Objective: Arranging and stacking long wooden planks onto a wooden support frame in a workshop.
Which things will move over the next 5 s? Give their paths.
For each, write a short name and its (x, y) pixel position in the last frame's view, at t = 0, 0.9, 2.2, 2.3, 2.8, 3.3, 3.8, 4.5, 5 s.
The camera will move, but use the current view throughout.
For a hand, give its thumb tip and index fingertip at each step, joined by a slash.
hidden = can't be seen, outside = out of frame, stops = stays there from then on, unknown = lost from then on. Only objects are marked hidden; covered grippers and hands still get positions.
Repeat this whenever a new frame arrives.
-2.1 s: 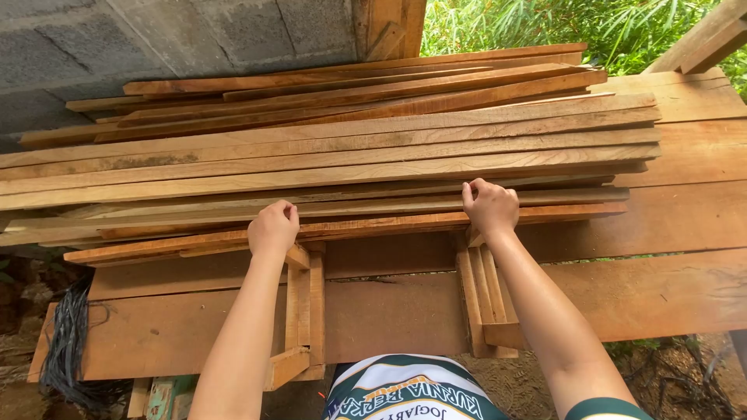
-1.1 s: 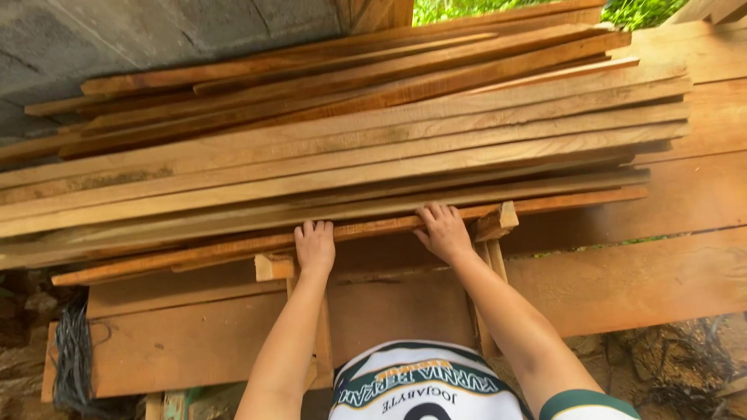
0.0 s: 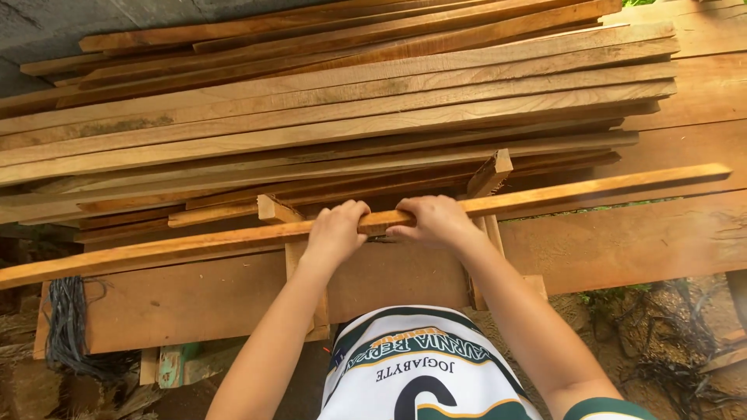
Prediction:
long orange-brown plank: (371, 222) (379, 226) (381, 283) (382, 282) (384, 289) (383, 287) (386, 284) stops
left hand: (362, 238)/(365, 213) (366, 236)/(364, 224) (368, 293)/(353, 281) (369, 293)/(353, 281) (366, 300)/(358, 285) (366, 297)/(355, 286) (366, 299)/(358, 288) (363, 296)/(356, 279) (366, 291)/(353, 282)
right hand: (394, 232)/(402, 215) (396, 230)/(400, 216) (398, 283)/(424, 275) (399, 283)/(425, 275) (402, 290)/(427, 281) (401, 290)/(425, 281) (405, 292)/(426, 278) (411, 283)/(421, 268) (408, 281)/(434, 273)

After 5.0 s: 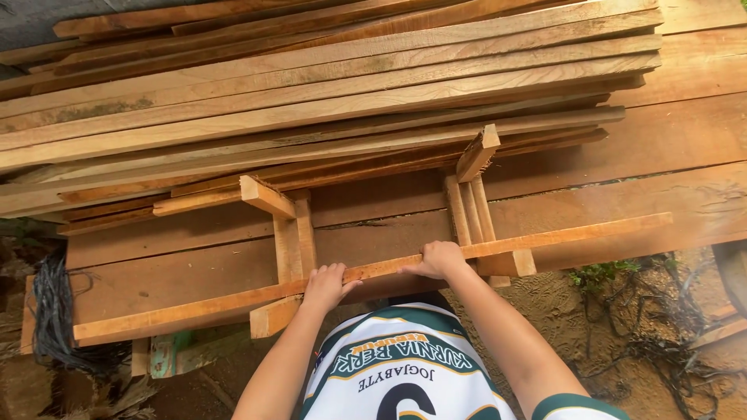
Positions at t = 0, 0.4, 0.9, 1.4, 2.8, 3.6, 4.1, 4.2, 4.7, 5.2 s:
long pale plank: (315, 149) (315, 149) (315, 149) (315, 149) (315, 149) (322, 151) (332, 152) (338, 148) (333, 160) (333, 160)
left hand: (357, 282)/(344, 273) (357, 282)/(345, 271) (353, 284)/(347, 268) (357, 282)/(346, 271) (358, 282)/(351, 269) (337, 172)/(323, 148) (329, 161)/(323, 146) (332, 157)/(326, 141) (344, 116)/(334, 104) (313, 33)/(300, 46)
right hand: (399, 271)/(426, 263) (401, 268)/(426, 260) (399, 270)/(419, 260) (396, 273)/(410, 260) (399, 274)/(405, 255) (387, 162)/(394, 136) (401, 154)/(404, 131) (406, 148)/(405, 126) (396, 107)/(405, 92) (384, 26)/(404, 25)

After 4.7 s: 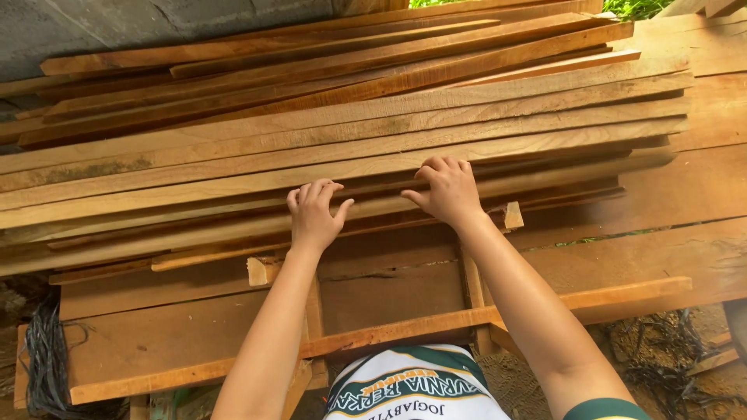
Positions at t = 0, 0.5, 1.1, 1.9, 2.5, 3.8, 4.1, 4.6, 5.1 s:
long orange-brown plank: (383, 334) (383, 334) (383, 334) (383, 334) (383, 334) (383, 345) (381, 342) (381, 309) (371, 302)
brown plank with tapered end: (327, 65) (327, 65) (345, 86) (378, 237) (382, 284) (397, 339) stops
left hand: (351, 202)/(341, 189) (317, 114)/(301, 121) (298, 100)/(278, 80) (333, 254)/(317, 246) (357, 293)/(350, 279) (352, 367)/(357, 328) (347, 360)/(356, 333) (340, 331)/(351, 311) (365, 352)/(359, 327)
right hand: (409, 194)/(419, 177) (396, 109)/(418, 106) (395, 87)/(403, 64) (421, 244)/(428, 223) (412, 292)/(412, 273) (401, 364)/(405, 315) (423, 353)/(408, 328) (412, 319)/(406, 305) (409, 323)/(414, 315)

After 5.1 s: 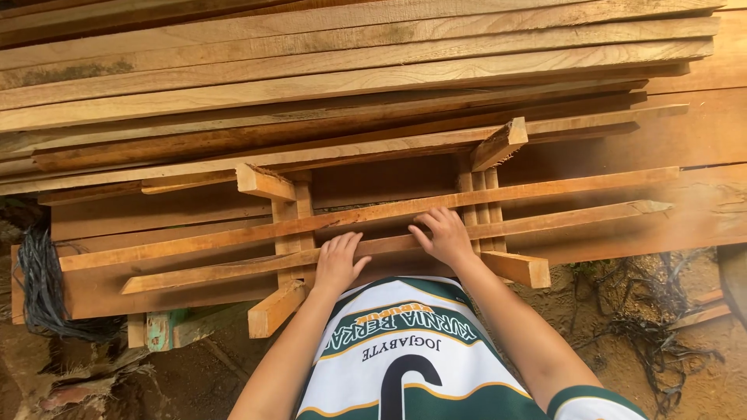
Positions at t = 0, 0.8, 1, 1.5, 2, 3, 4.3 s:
long orange-brown plank: (373, 213) (373, 213) (373, 213) (373, 213) (378, 207) (381, 241) (388, 248)
brown plank with tapered end: (394, 244) (393, 262) (391, 259) (391, 260) (394, 254) (400, 259) (399, 260)
left hand: (366, 259)/(361, 236) (356, 273)/(351, 258) (352, 275)/(349, 262) (362, 273)/(354, 258) (379, 266)/(381, 254) (380, 270)/(368, 231) (385, 270)/(368, 243)
right hand: (411, 229)/(417, 222) (411, 263)/(428, 252) (419, 265)/(425, 245) (406, 264)/(420, 249) (389, 216)/(398, 194) (391, 249)/(409, 235) (389, 252)/(413, 243)

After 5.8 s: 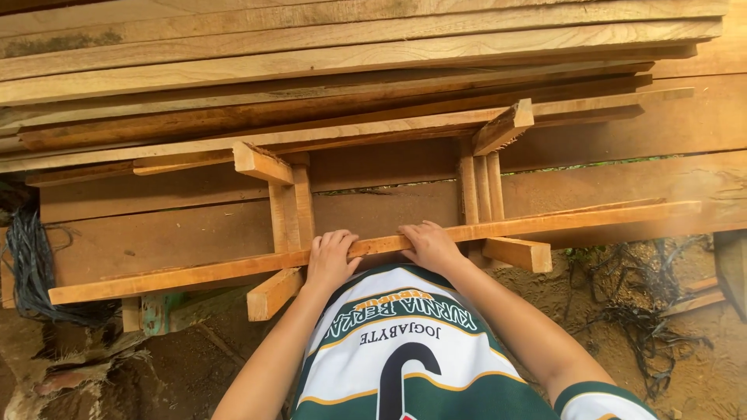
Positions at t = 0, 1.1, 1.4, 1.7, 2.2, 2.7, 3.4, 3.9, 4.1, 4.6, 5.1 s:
long pale plank: (334, 134) (334, 134) (342, 130) (344, 125) (356, 101) (367, 56) outside (376, 6) stops
short rough orange plank: hidden hidden (387, 119) (387, 119) (387, 119) (387, 119) (387, 119) (387, 128) (383, 129) (362, 99) (354, 167)
short thin orange plank: hidden hidden hidden hidden hidden (400, 97) (400, 97) (399, 114) (398, 116) (376, 82) (366, 150)
left hand: (357, 261)/(356, 238) (367, 168)/(351, 144) (327, 154)/(318, 125) (326, 138)/(320, 126) (337, 116)/(333, 103) (334, 77)/(329, 59) (343, 71)/(328, 43) (337, 151)/(333, 126) (337, 153)/(330, 122) (315, 117)/(321, 78) (309, 197)/(312, 150)
right hand: (405, 253)/(402, 232) (397, 156)/(405, 129) (396, 144)/(399, 116) (402, 131)/(404, 116) (409, 108)/(412, 88) (404, 72)/(420, 46) (402, 18)/outside (414, 137)/(419, 108) (418, 141)/(421, 108) (420, 112)/(415, 61) (422, 187)/(411, 141)

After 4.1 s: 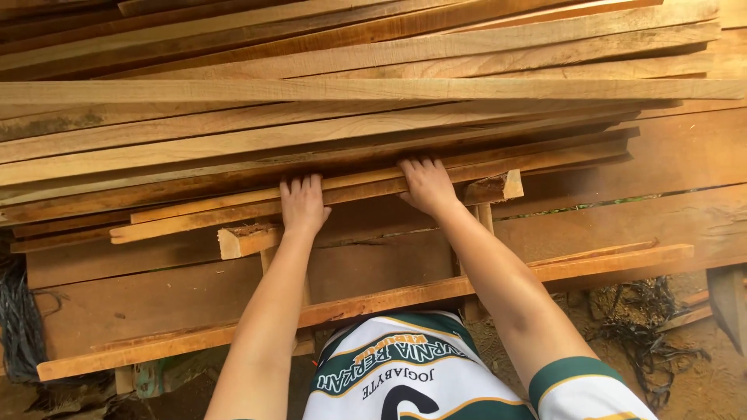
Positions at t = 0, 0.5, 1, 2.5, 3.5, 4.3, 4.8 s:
short rough orange plank: (369, 190) (346, 177) (342, 249) (351, 248) (357, 264) (369, 285) (371, 287)
short thin orange plank: (383, 175) (359, 157) (353, 230) (372, 235) stops
left hand: (324, 210)/(316, 182) (301, 188)/(304, 154) (298, 274)/(298, 227) (376, 310)/(373, 291) (360, 303)/(363, 291) (352, 316)/(342, 278) (351, 316)/(345, 279)
right hand: (405, 197)/(405, 166) (405, 179)/(396, 137) (410, 265)/(397, 218) (386, 255)/(389, 235) (373, 261)/(379, 247) (372, 289)/(386, 279) (385, 284)/(391, 276)

